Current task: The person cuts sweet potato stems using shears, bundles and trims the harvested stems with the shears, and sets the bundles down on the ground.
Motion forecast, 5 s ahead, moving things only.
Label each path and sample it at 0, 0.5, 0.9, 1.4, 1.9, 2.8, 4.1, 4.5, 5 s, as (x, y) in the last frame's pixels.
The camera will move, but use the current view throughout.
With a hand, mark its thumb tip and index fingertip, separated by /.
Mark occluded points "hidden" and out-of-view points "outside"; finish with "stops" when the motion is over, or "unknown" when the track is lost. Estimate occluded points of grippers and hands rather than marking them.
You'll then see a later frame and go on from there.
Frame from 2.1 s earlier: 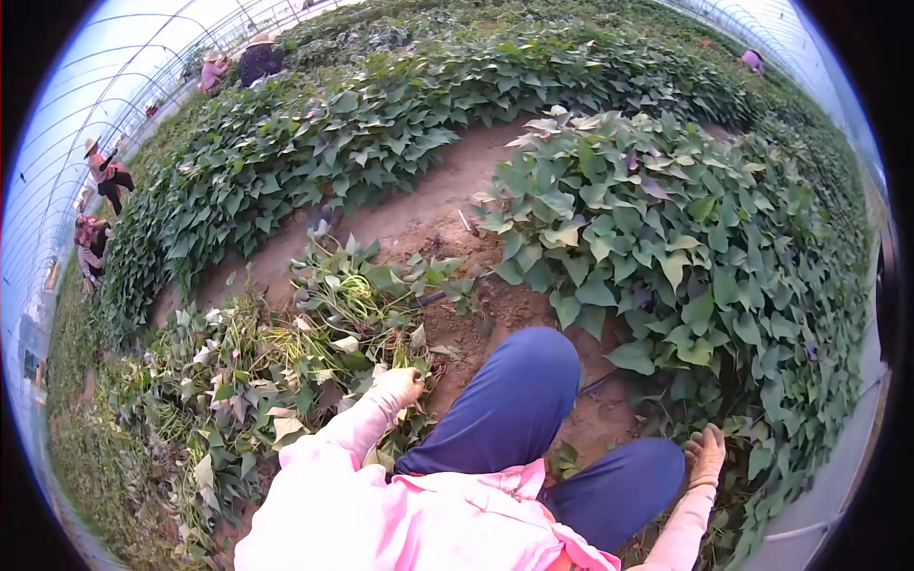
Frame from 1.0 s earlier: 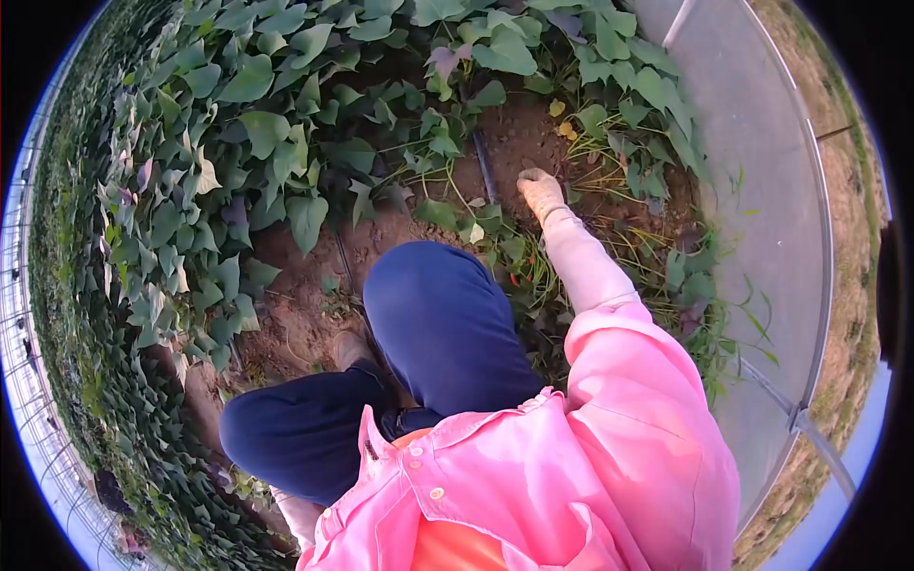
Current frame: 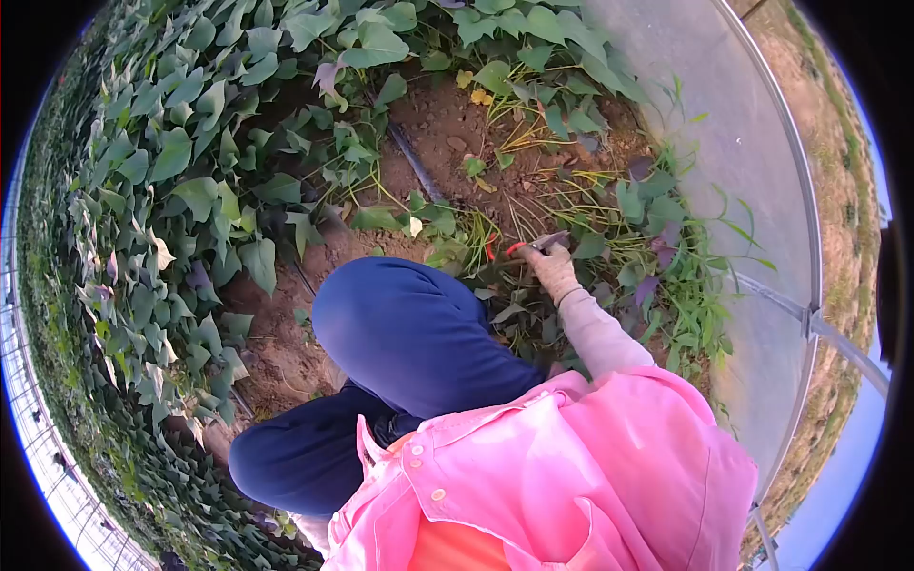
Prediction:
red-handled shears: (534, 247) (377, 220) (362, 210) (524, 231) (525, 235) (541, 222) (553, 194) (567, 198) (494, 216)
bundle of sweet potato stems: (478, 243) (478, 243) (478, 243) (478, 243) (478, 243) (478, 243) (478, 243) (478, 243) (497, 254)
left hand: (291, 463)/(292, 458) (241, 327)/(240, 286) (343, 180)/(364, 180) (451, 207)/(456, 199) (442, 233)/(448, 229) (435, 235)/(443, 237) (426, 240)/(434, 240) (437, 215)/(444, 211) (482, 212)/(487, 210)
right hand: (520, 248)/(529, 247) (379, 234)/(391, 218) (378, 231)/(377, 208) (510, 233)/(519, 238) (520, 218)/(524, 229) (526, 216)/(534, 219) (563, 215)/(566, 193) (562, 216)/(571, 203) (490, 233)/(499, 221)

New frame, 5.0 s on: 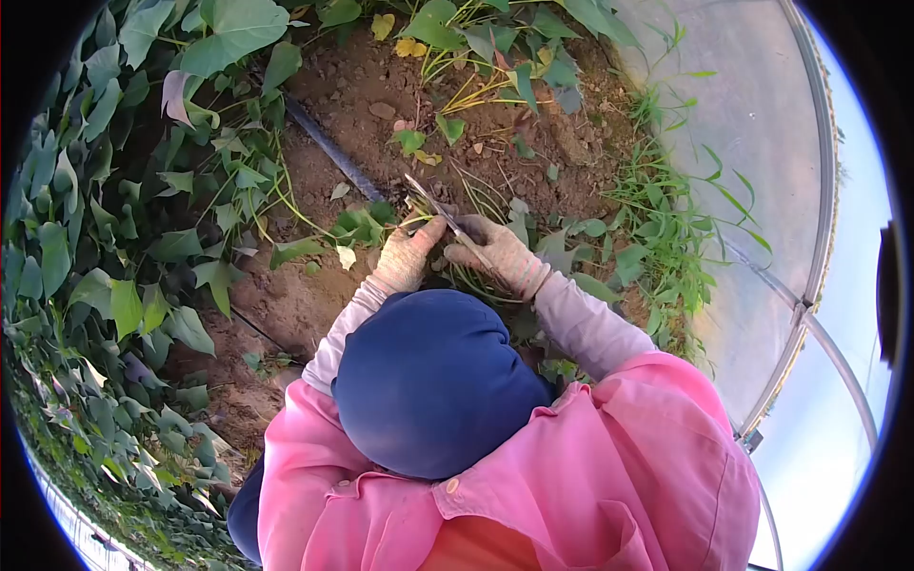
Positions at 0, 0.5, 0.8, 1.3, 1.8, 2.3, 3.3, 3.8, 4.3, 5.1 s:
red-handled shears: (454, 226) (494, 187) (477, 198) (455, 223) (436, 245) (618, 226) (504, 260) (549, 285) (542, 280) (563, 277)
bundle of sweet potato stems: (460, 257) (456, 241) (466, 233) (451, 247) (434, 263) (238, 349) (463, 267) (466, 273) (464, 278) (491, 285)
left hand: (436, 219)/(440, 208) (435, 197)/(439, 193) (442, 201)/(435, 187) (436, 205)/(432, 200) (395, 232)/(398, 228) (159, 287)/(171, 283) (477, 268)/(465, 257) (462, 269)/(455, 254) (460, 286)/(456, 260) (454, 313)/(445, 288)
right hand: (452, 250)/(458, 220) (472, 188)/(484, 186) (463, 193)/(459, 194) (448, 238)/(443, 231) (434, 267)/(427, 242) (593, 236)/(594, 214) (499, 254)/(490, 253) (550, 276)/(534, 290) (545, 263)/(528, 285) (545, 258)/(545, 283)

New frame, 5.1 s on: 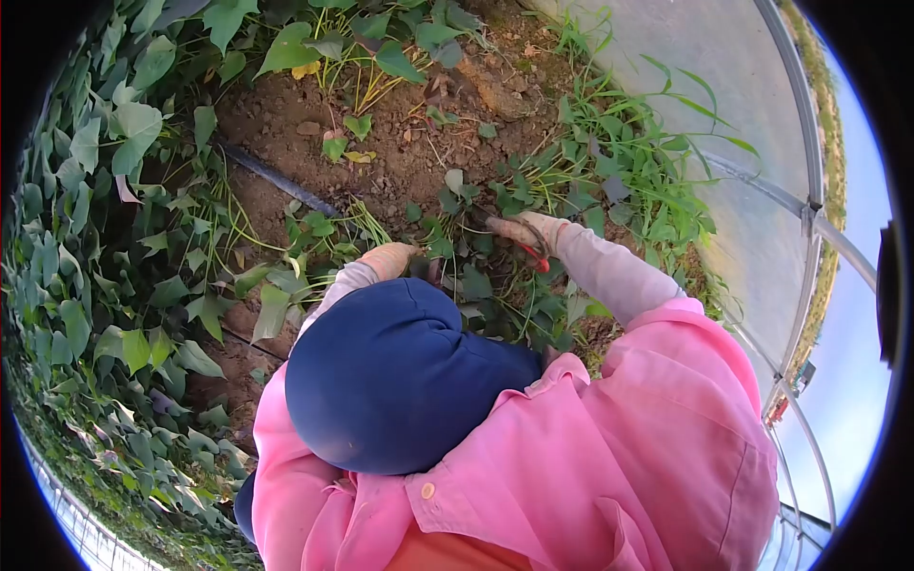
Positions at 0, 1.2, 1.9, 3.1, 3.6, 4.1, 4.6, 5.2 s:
red-handled shears: (517, 237) (497, 240) (485, 220) (314, 221) (254, 284) (324, 186) (257, 138) (253, 152)
bundle of sweet potato stems: (421, 263) (426, 254) (432, 263) (255, 368) (246, 369) (237, 374) (204, 222) (226, 235)
left hand: (405, 298)/(398, 275) (428, 270)/(428, 253) (412, 253)/(423, 256) (224, 350)/(227, 296) (215, 369)/(206, 321) (192, 344)/(196, 335) (181, 168)/(181, 159) (206, 185)/(192, 168)
right hand: (488, 222)/(503, 247) (498, 219)/(484, 243) (465, 222)/(459, 217) (340, 289)/(303, 244) (304, 339)/(259, 296) (308, 215)/(306, 184) (225, 141)/(240, 141) (218, 157)/(226, 158)

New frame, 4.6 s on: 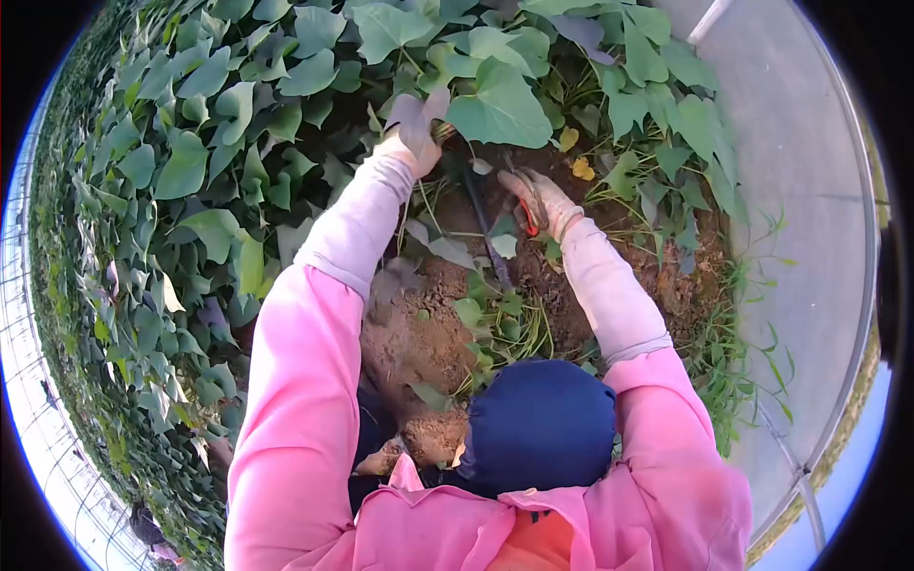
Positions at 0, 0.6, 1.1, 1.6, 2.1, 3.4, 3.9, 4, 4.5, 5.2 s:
red-handled shears: (523, 197) (498, 197) (498, 183) (496, 182) (493, 181) (483, 247) (439, 282) (444, 290) (385, 435) (412, 440)
bundle of sweet potato stems: (414, 214) (424, 244) (396, 212) (405, 200) (416, 201) (402, 300) (394, 379) (390, 396) (411, 479) (414, 466)
left hand: (435, 150)/(434, 138) (436, 183)/(436, 156) (422, 139)/(407, 120) (423, 143)/(416, 131) (438, 157)/(429, 139) (400, 272)/(398, 258) (344, 333)/(350, 307) (344, 356)/(345, 330) (354, 442)/(355, 407) (386, 432)/(370, 407)
right hand: (500, 175)/(499, 180) (466, 170)/(465, 174) (486, 156)/(477, 179) (485, 157)/(475, 179) (471, 157)/(468, 169) (464, 275)/(460, 238) (427, 323)/(416, 270) (431, 338)/(414, 286) (415, 472)/(367, 425) (431, 459)/(404, 433)

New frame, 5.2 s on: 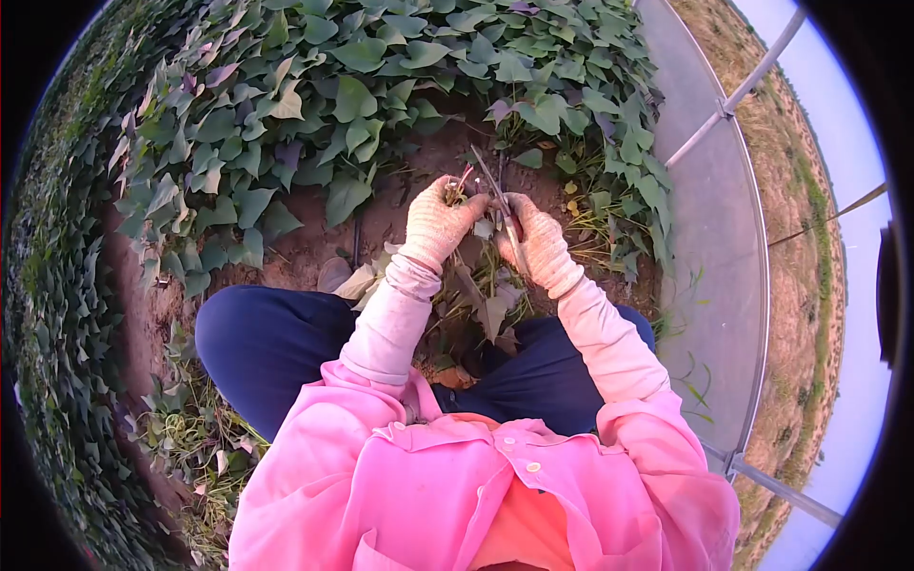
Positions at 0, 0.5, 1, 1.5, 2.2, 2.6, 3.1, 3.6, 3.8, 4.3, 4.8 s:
red-handled shears: (504, 208) (514, 214) (513, 206) (516, 211) (575, 189) (526, 198) (551, 205) (520, 246) (522, 246) (526, 210) (504, 216)
bundle of sweet potato stems: (471, 257) (469, 265) (470, 259) (480, 265) (426, 249) (462, 275) (448, 267) (443, 264) (444, 264) (448, 267) (438, 263)
left hand: (489, 201)/(471, 198) (473, 212)/(470, 209) (474, 199)/(470, 197) (476, 219)/(474, 214) (339, 169)/(350, 174) (452, 199)/(458, 192) (415, 192)/(424, 196) (399, 190)/(409, 194) (404, 192)/(412, 197) (403, 198)/(410, 204) (391, 196)/(399, 199)
right hand: (501, 236)/(502, 202) (497, 241)/(505, 207) (496, 234)/(502, 199) (512, 239)/(507, 204) (566, 213)/(555, 185) (525, 235)/(510, 200) (536, 232)/(531, 215) (511, 254)/(514, 265) (507, 257)/(513, 263) (514, 235)/(520, 205) (498, 237)/(503, 204)

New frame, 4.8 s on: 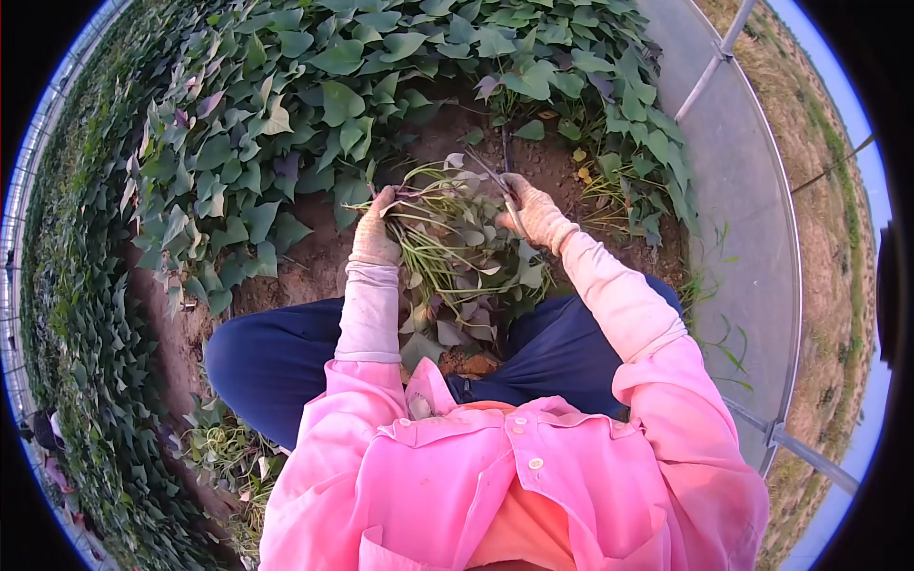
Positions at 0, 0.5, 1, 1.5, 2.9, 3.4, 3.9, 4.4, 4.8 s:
red-handled shears: (506, 193) (544, 141) (485, 198) (490, 188) (495, 193) (489, 197) (495, 171) (383, 166) (520, 167)
bundle of sweet potato stems: (443, 250) (419, 255) (460, 266) (464, 261) (467, 262) (470, 264) (428, 271) (257, 261) (180, 277)
left hand: (385, 191)/(394, 193) (427, 204)/(425, 203) (452, 220)/(461, 200) (446, 219)/(449, 202) (454, 220)/(459, 198) (476, 223)/(466, 194) (392, 222)/(411, 208) (163, 169)/(186, 170) (186, 202)/(190, 201)
right hand: (503, 215)/(503, 181) (540, 159)/(546, 145) (469, 224)/(466, 194) (478, 222)/(473, 194) (474, 216)/(479, 189) (476, 217)/(469, 195) (475, 189)/(463, 173) (370, 191)/(359, 182) (518, 188)/(516, 171)

